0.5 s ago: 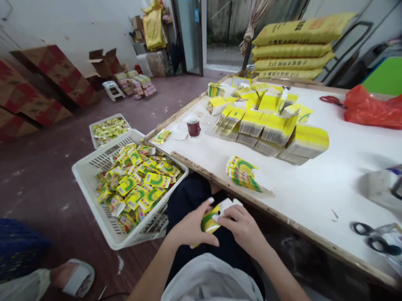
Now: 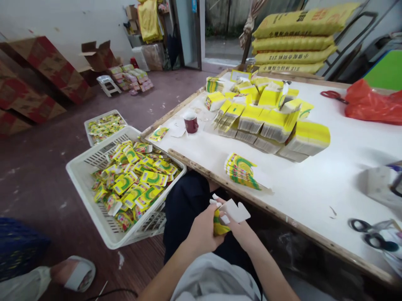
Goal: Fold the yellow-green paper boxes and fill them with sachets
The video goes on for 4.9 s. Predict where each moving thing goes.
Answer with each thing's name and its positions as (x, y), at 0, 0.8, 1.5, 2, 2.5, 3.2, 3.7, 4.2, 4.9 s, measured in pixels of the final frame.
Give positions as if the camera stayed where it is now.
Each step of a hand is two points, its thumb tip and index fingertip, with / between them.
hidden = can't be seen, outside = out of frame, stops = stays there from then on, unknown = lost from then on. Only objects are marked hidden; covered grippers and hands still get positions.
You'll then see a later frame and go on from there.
yellow-green paper box: (222, 219) (215, 213) (162, 181) stops
yellow-green paper box: hidden hidden (245, 169) (245, 166) (197, 206) (209, 205) (214, 222) (223, 217) (214, 211)
left hand: (224, 234)/(222, 207) (216, 223)/(211, 204) (176, 187)/(143, 183) (206, 204)/(196, 190) (190, 201)/(199, 202) (205, 201)/(208, 201) (226, 235)/(219, 204) (225, 230)/(220, 210) (213, 225)/(211, 205)
right hand: (219, 210)/(214, 199) (224, 217)/(213, 210) (252, 179)/(252, 173) (251, 176)/(257, 172) (200, 229)/(209, 214) (215, 211)/(223, 212) (226, 216)/(218, 216) (218, 213)/(214, 200) (224, 216)/(214, 212)

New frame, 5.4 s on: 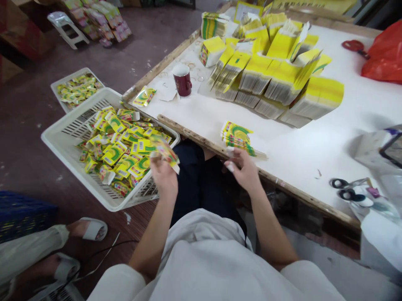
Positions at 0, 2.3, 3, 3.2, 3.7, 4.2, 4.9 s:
yellow-green paper box: hidden (192, 171) (207, 170) (212, 175) (211, 178) (206, 175) (209, 174)
left hand: (163, 158)/(160, 153) (192, 171)/(198, 165) (216, 187)/(206, 163) (216, 189)/(206, 164) (215, 194)/(212, 171) (207, 184)/(203, 168) (210, 185)/(208, 168)
right hand: (227, 162)/(230, 149) (203, 182)/(207, 173) (220, 173)/(229, 158) (221, 170)/(211, 163) (209, 183)/(206, 163) (216, 179)/(207, 180) (213, 182)/(210, 172)

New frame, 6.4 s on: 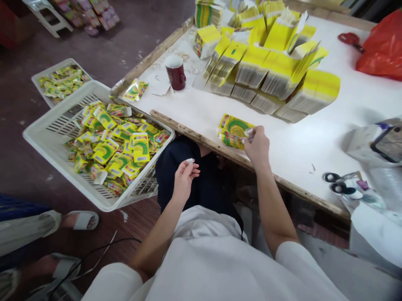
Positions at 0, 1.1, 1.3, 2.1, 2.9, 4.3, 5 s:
yellow-green paper box: (237, 130) (191, 167) (187, 168) (203, 169) (212, 176) hidden (96, 157)
yellow-green paper box: hidden hidden hidden hidden hidden (235, 134) (188, 167)
left hand: (193, 163)/(194, 161) (187, 167)/(200, 159) (175, 163)/(192, 163) (207, 187)/(198, 154) (214, 186)/(207, 168) (131, 156)/(147, 152) (185, 173)/(196, 160)
right hand: (244, 139)/(251, 133) (198, 182)/(203, 177) (192, 187)/(200, 176) (213, 174)/(205, 178) (212, 169)/(207, 160) (244, 140)/(248, 136) (198, 184)/(204, 176)

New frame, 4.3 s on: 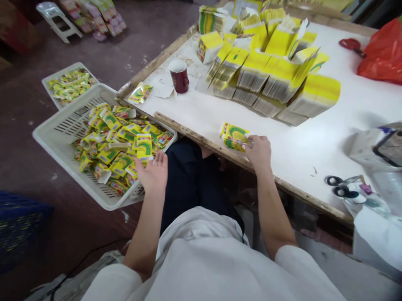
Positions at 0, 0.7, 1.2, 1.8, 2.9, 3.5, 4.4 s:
yellow-green paper box: (236, 135) (190, 167) (205, 170) (210, 171) (209, 173) (178, 152) hidden
left hand: (134, 156)/(150, 151) (186, 172)/(198, 159) (201, 166)/(203, 165) (217, 189)/(207, 163) (209, 185)/(208, 167) (179, 164)/(171, 152) (153, 156)/(152, 145)
right hand: (245, 141)/(249, 137) (200, 183)/(206, 175) (216, 169)/(216, 168) (214, 168)/(217, 152) (216, 183)/(210, 172) (224, 159)/(229, 143) (244, 144)/(250, 139)

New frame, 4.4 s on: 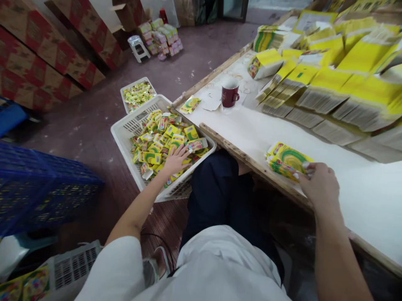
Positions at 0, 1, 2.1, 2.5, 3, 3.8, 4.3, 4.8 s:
yellow-green paper box: (291, 160) (295, 160) (293, 162) (293, 163) (273, 168) (230, 177) (229, 186) (242, 184)
left hand: (190, 162)/(192, 152) (172, 155)/(172, 154) (144, 137)/(128, 131) (173, 145)/(172, 136) (148, 138)/(143, 135) (224, 184)/(231, 158) (226, 177)/(237, 179) (225, 172)/(231, 172)
right hand: (295, 172)/(305, 168) (298, 172)/(309, 169) (301, 174)/(311, 170) (305, 176)/(313, 172) unknown

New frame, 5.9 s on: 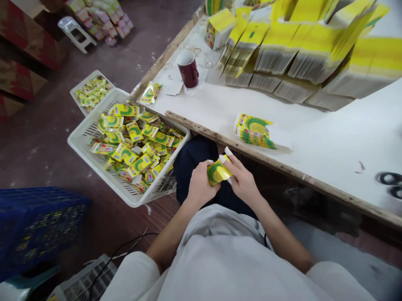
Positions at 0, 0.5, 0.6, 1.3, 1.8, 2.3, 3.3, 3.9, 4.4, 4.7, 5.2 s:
yellow-green paper box: (219, 171) (211, 167) (177, 160) (164, 143) stops
yellow-green paper box: hidden hidden hidden (255, 128) (203, 168) (216, 170) (221, 178) (222, 178) hidden hidden hidden
yellow-green paper box: hidden hidden hidden hidden hidden hidden hidden hidden (253, 130) (251, 129) (229, 138)
left hand: (219, 182)/(215, 164) (218, 176)/(204, 158) (178, 163)/(184, 156) (209, 165)/(208, 163) (198, 170)/(212, 160) (210, 166)/(211, 165) (228, 191)/(221, 166) (227, 192)/(218, 161) (156, 159)/(167, 153) (194, 157)/(195, 156) (206, 164)/(206, 154)
right hand: (226, 173)/(216, 161) (223, 175)/(228, 150) (238, 153)/(247, 134) (259, 134)/(267, 131) (217, 181)/(222, 177) (230, 171)/(229, 171) (222, 179)/(214, 163) (228, 182)/(220, 181) (259, 137)/(263, 132) (257, 135)/(263, 132) (242, 153)/(246, 145)

